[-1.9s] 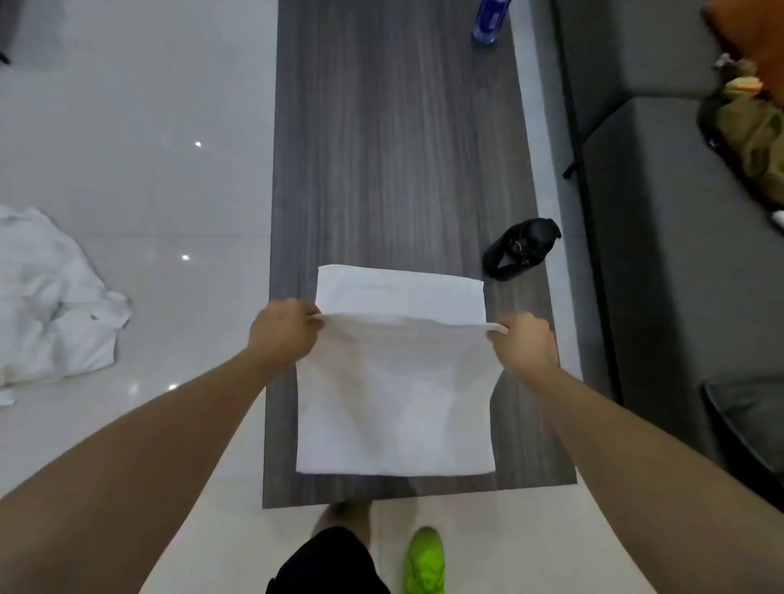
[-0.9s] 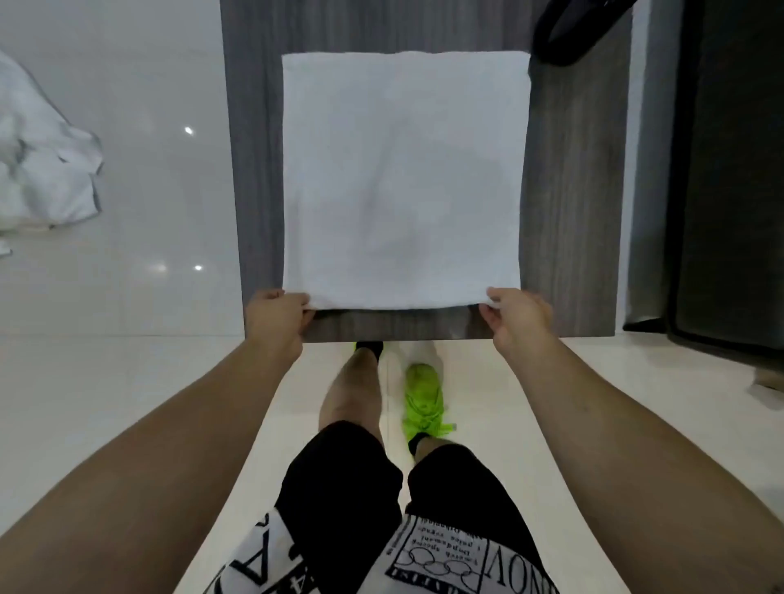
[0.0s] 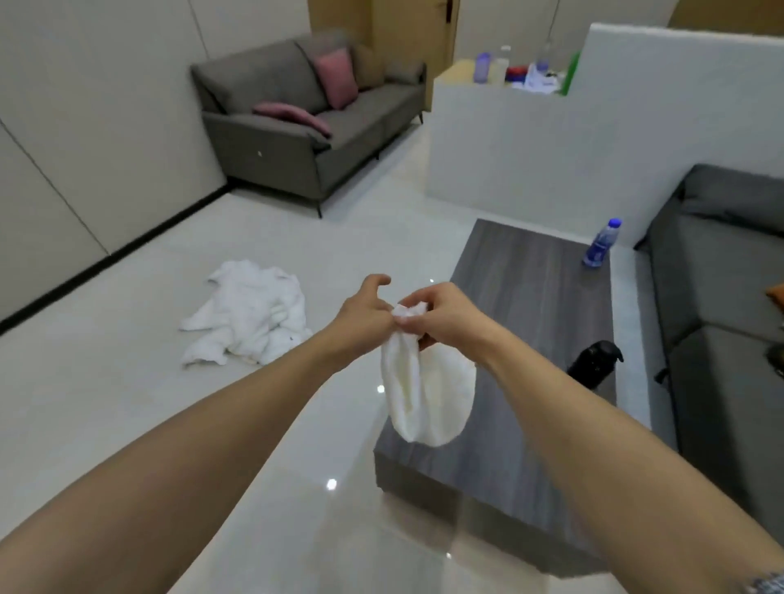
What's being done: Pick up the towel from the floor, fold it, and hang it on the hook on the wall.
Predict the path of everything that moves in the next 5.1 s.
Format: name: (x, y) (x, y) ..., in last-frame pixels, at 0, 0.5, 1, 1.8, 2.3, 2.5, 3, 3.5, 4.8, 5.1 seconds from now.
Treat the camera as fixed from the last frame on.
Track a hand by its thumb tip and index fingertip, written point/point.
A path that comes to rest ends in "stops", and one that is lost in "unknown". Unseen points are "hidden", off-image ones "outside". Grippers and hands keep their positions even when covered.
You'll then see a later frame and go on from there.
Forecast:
white towel: (426, 382) outside hidden hidden hidden hidden hidden hidden hidden hidden
left hand: (409, 316)/(393, 278) outside unknown
right hand: (395, 319)/(398, 310) outside unknown

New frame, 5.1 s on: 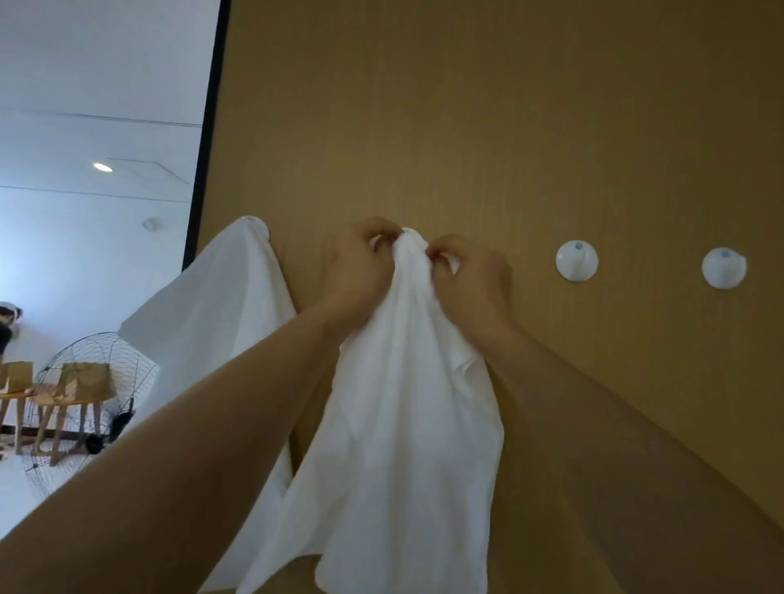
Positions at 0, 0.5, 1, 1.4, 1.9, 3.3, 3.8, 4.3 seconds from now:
white towel: (407, 429) (401, 448) (396, 451) (358, 455) (278, 496) hidden hidden hidden
left hand: (386, 239)/(406, 235) (390, 323)/(385, 309) (380, 363)/(386, 336) (339, 417)/(343, 376) unknown
right hand: (442, 254)/(426, 249) (408, 323)/(414, 309) (404, 354)/(411, 337) (387, 430)/(451, 365) unknown

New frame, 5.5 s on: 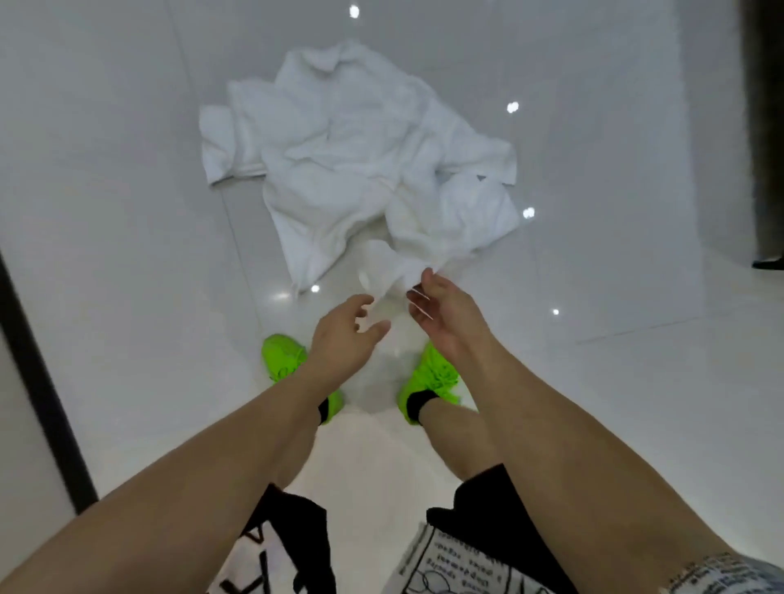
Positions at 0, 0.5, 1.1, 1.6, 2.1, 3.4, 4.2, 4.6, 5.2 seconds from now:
white towel: (410, 233) outside hidden hidden hidden hidden outside outside outside

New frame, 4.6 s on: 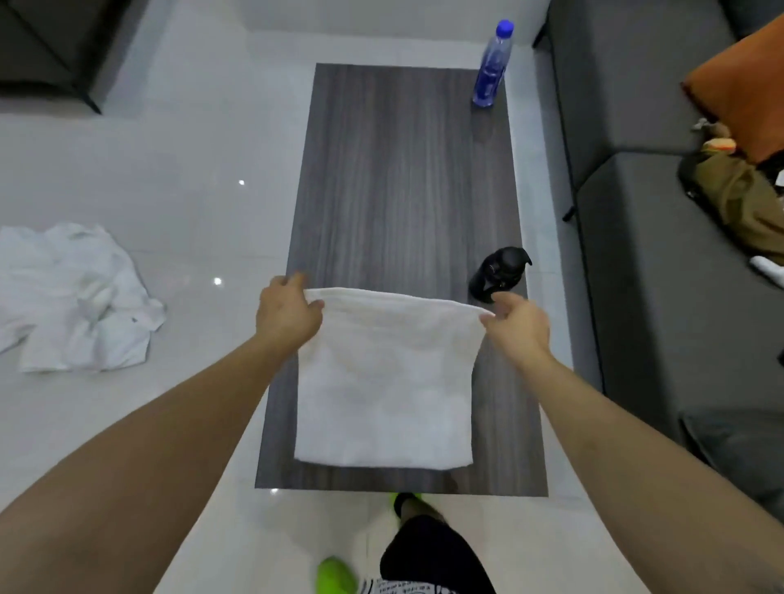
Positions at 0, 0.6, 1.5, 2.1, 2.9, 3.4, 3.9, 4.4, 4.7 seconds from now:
white towel: (387, 377) (391, 365) (354, 489) outside hidden hidden hidden hidden hidden
left hand: (317, 300)/(304, 283) (318, 438)/(308, 436) (203, 438)/(195, 427) outside unknown
right hand: (485, 315)/(492, 299) (454, 441)/(461, 443) (490, 468)/(490, 448) (260, 161)/(195, 23) unknown

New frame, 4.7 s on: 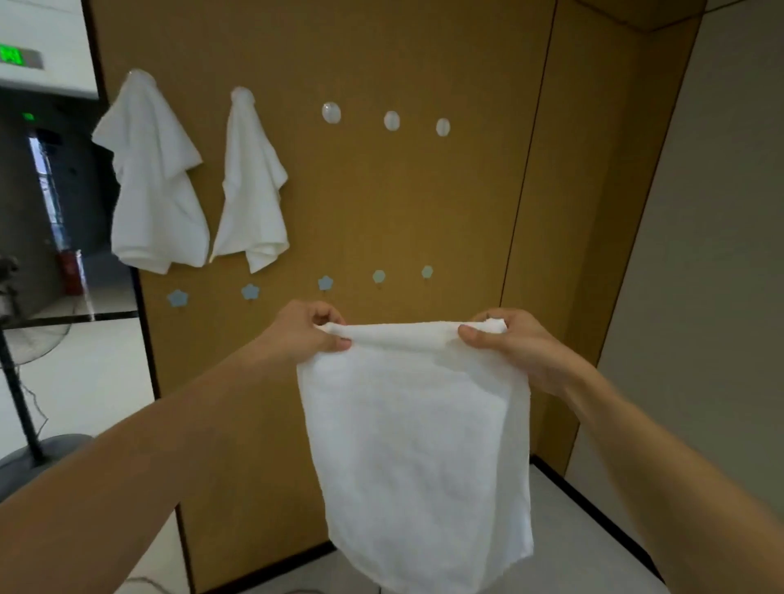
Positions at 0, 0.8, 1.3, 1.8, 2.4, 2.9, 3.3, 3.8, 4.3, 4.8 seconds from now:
white towel: (419, 447) (358, 238) (335, 185) (334, 178) (337, 192) (345, 186) (329, 185) hidden hidden hidden
left hand: (351, 345)/(346, 334) (331, 189)/(334, 195) (316, 109)/(323, 108) (320, 116)/(324, 100) (332, 158)/(323, 149) (336, 186)/(328, 172) (400, 252)/(404, 241) (710, 539)/(725, 508) unknown
right hand: (455, 330)/(464, 336) (374, 203)/(382, 206) (351, 119)/(349, 114) (342, 113)/(336, 107) (333, 170)/(336, 174) (363, 209)/(362, 214) (410, 272)/(419, 263) outside unknown

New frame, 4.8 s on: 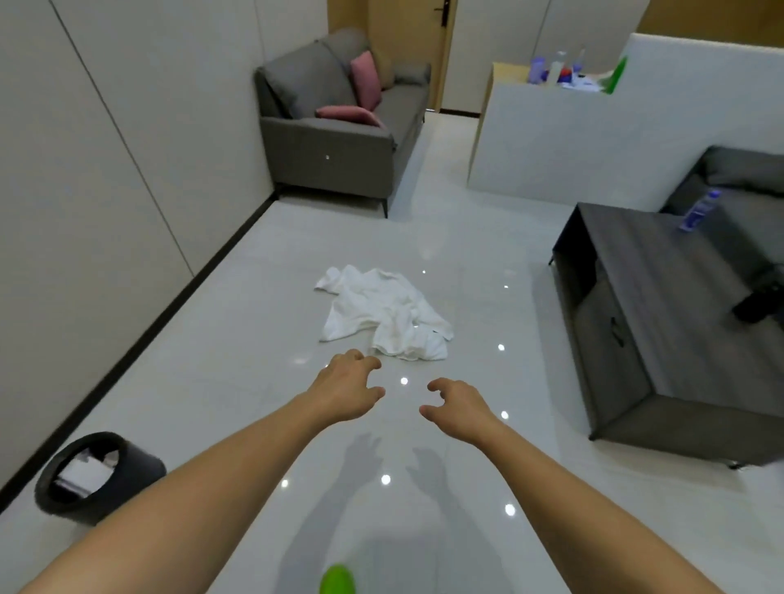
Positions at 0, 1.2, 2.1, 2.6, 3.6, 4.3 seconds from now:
white towel: (408, 333) (408, 333) (405, 324) (447, 259) outside outside
left hand: (383, 386)/(376, 361) (371, 280)/(367, 282) (366, 323)/(363, 325) (474, 227)/(481, 224) outside outside
right hand: (421, 408)/(430, 385) (398, 290)/(398, 295) (384, 329)/(386, 325) (483, 222)/(479, 219) outside outside

